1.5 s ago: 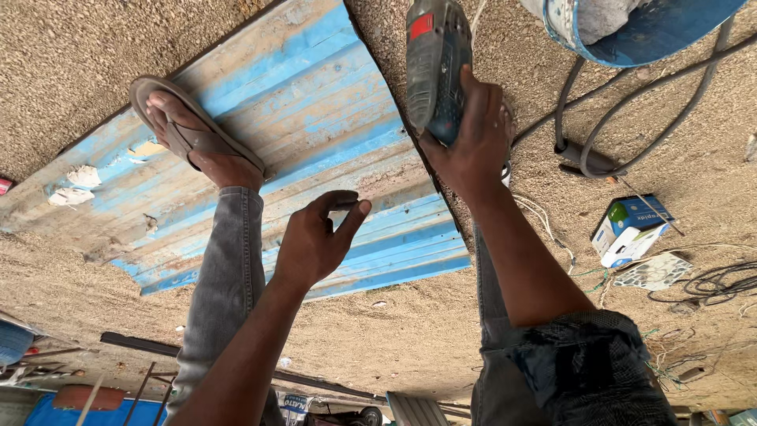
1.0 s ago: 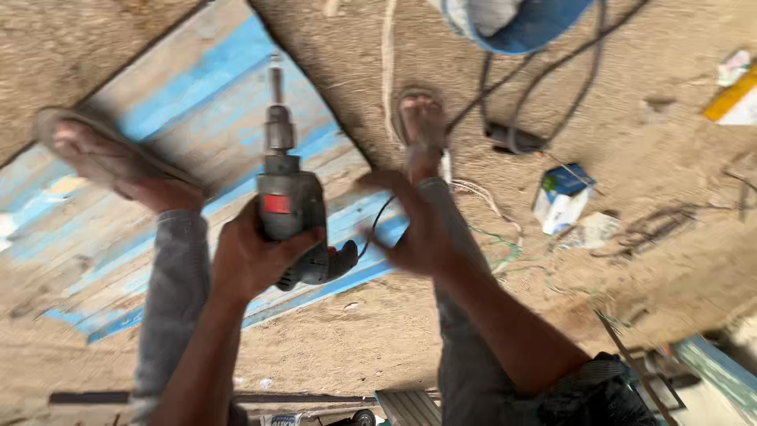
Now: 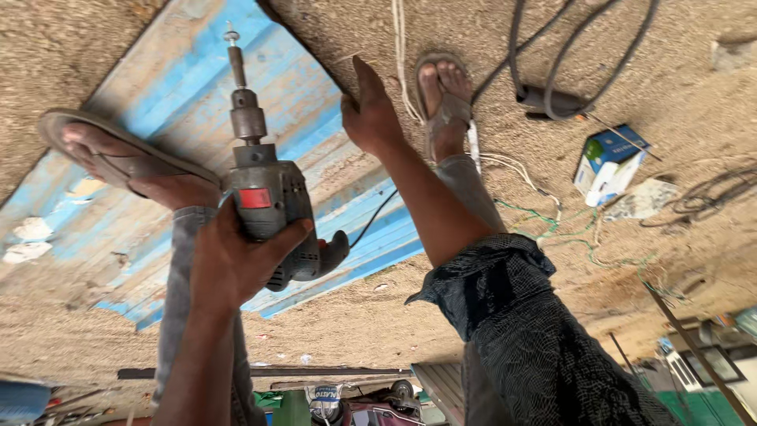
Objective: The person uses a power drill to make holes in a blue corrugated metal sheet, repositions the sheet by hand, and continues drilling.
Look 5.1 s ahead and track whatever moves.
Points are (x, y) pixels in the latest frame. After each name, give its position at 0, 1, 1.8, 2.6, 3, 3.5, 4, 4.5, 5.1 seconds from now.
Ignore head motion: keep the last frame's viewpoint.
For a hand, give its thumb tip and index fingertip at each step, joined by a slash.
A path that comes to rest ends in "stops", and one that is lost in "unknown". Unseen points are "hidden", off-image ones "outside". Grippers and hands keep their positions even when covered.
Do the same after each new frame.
grey power drill with red label: (269, 204) (243, 206) (287, 195) (363, 128) (423, 56) (346, 77) (343, 69) (344, 77) (252, 83)
blue corrugated metal sheet: (207, 154) (178, 173) (216, 150) (306, 157) (276, 156) (266, 147) (238, 129) (203, 152) (183, 162)
left hand: (304, 226)/(265, 209) (283, 223)/(247, 213) (325, 208)/(293, 195) (342, 144)/(323, 150) outside outside (275, 38)/outside (208, 71)/(189, 62) (203, 79)/(186, 71)
right hand: (345, 97)/(356, 56) (303, 84)/(317, 50) (298, 103)/(308, 50) (372, 234)/(431, 100) (389, 137)/(426, 77) (328, 156)/(366, 87) (322, 135)/(359, 82) (354, 131)/(376, 93) (252, 129)/(297, 100)

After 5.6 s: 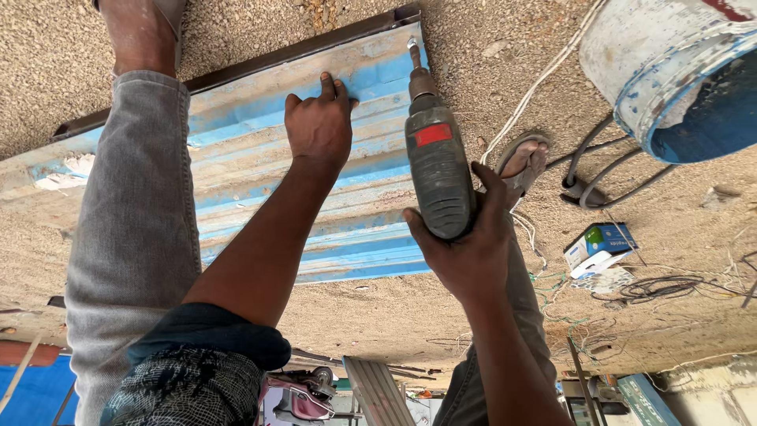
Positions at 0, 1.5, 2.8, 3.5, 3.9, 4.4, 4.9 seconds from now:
grey power drill with red label: (438, 156) (451, 128) (452, 109) (443, 118) (425, 201) (321, 238) outside
blue corrugated metal sheet: (331, 183) (345, 200) stops
left hand: (351, 102)/(336, 86) (345, 95)/(342, 57) (347, 93)/(340, 58) (351, 96)/(335, 71) outside outside (124, 193)/(138, 178)
right hand: (408, 215)/(470, 165) (413, 200)/(508, 121) (411, 186)/(498, 110) (413, 176)/(492, 103) (404, 264)/(482, 181) (263, 289)/(363, 236) outside

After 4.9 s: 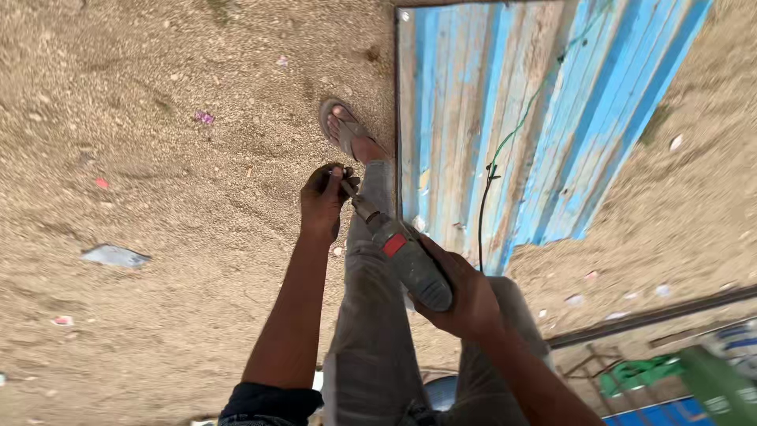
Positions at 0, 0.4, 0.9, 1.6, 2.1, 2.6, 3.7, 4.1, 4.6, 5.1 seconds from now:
grey power drill with red label: (407, 258) (462, 318) (480, 375) (470, 363) (493, 325) (492, 294) (462, 206) (456, 191) (448, 180) (432, 190)
left hand: (338, 170)/(342, 165) (392, 223)/(393, 218) (406, 269)/(403, 271) (413, 262)/(417, 259) (431, 243)/(438, 238) (428, 222)/(433, 217) (414, 168)/(411, 165) (414, 167)/(412, 163) (410, 168)/(409, 164) (441, 176)/(446, 190)
right hand: (414, 300)/(426, 235) (461, 352)/(484, 300) (478, 411)/(497, 358) (466, 401)/(490, 351) (493, 363)/(504, 317) (493, 327)/(503, 285) (456, 233)/(478, 199) (452, 215)/(469, 184) (445, 202)/(460, 173) (434, 224)/(446, 178)

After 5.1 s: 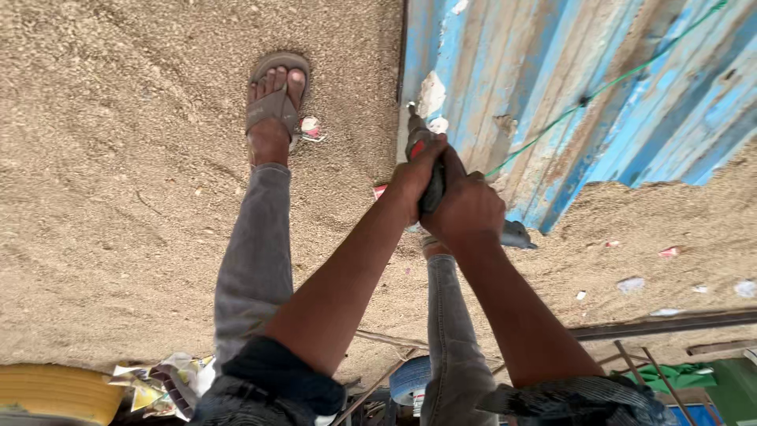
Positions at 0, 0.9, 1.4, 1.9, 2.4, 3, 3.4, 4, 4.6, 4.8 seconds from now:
grey power drill with red label: (426, 160) (425, 166) (429, 166) (429, 146) (431, 186) (520, 293) (622, 300) (610, 285) outside (725, 193)
left hand: (443, 140)/(447, 166) (427, 140)/(440, 154) (427, 138)/(441, 150) (415, 132)/(441, 141) (375, 139)/(348, 141) outside (178, 303)/(171, 300) (36, 221)/(27, 223) unknown
right hand: (418, 212)/(449, 144) (423, 213)/(441, 152) (425, 210)/(439, 155) (427, 179)/(432, 143) (433, 220)/(438, 168) (511, 329)/(545, 274) (602, 339)/(636, 286) (597, 327)/(618, 285) (753, 208)/(750, 201) (729, 215)/(708, 209)

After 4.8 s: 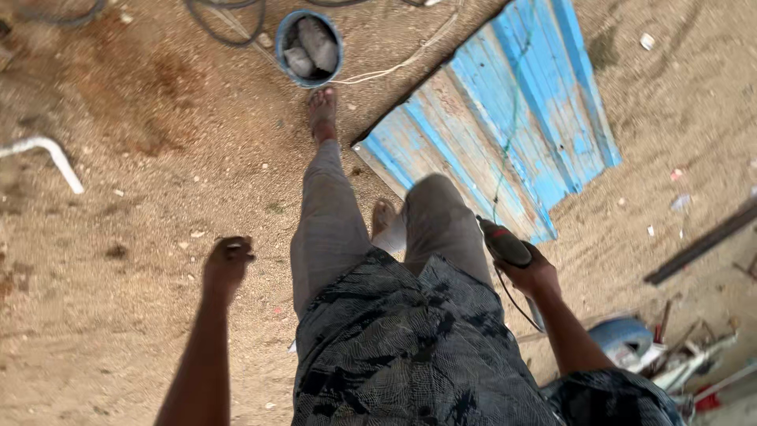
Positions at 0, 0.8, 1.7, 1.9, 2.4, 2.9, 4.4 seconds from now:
grey power drill with red label: (505, 244) (475, 207) (475, 196) (378, 160) outside hidden (472, 4)
left hand: (249, 244)/(244, 245) (236, 205)/(229, 214) unknown
right hand: (496, 264)/(518, 245) (463, 216)/(478, 214) (465, 180)/(452, 202) (384, 129)/(364, 157) outside unknown

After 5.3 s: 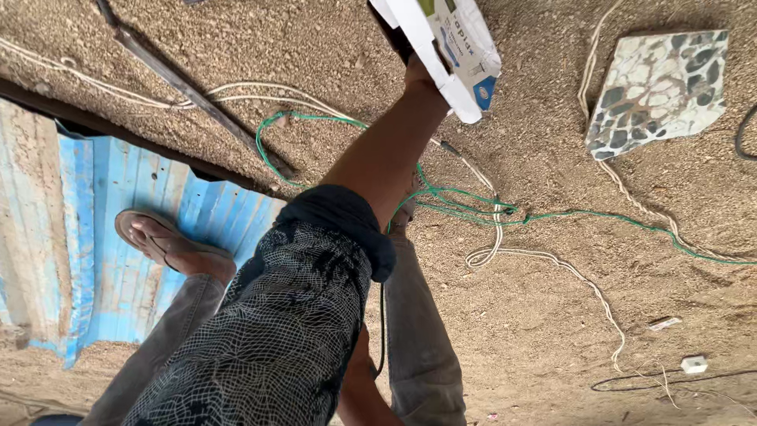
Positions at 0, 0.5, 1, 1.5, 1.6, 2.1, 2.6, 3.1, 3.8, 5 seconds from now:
grey power drill with red label: (317, 299) (324, 297) (334, 312) (339, 312) (335, 312) (318, 326) (317, 322) (307, 328) (300, 340) (332, 335)
blue, green and white cardboard screw box: (450, 50) (470, 101) stops
handful of metal screws: hidden (418, 106) (329, 236) (248, 291) (246, 292) (224, 273) (214, 268) (227, 268) (263, 273) hidden
left hand: (452, 71)/(452, 47) (424, 103)/(429, 89) (343, 207)/(344, 234) (242, 272)/(266, 266) (236, 268)/(258, 260) (210, 258)/(226, 246) (223, 260)/(229, 246) (207, 253)/(224, 242) (247, 257)/(259, 251) (300, 277)/(305, 266)
right hand: (315, 320)/(329, 306) (309, 329)/(340, 276) (323, 343)/(349, 297) (336, 345)/(354, 303) (332, 348)/(348, 303) (322, 369)/(330, 312) (319, 365)/(330, 309) (308, 372)/(322, 313) (308, 373)/(309, 321) (350, 369)/(342, 325)

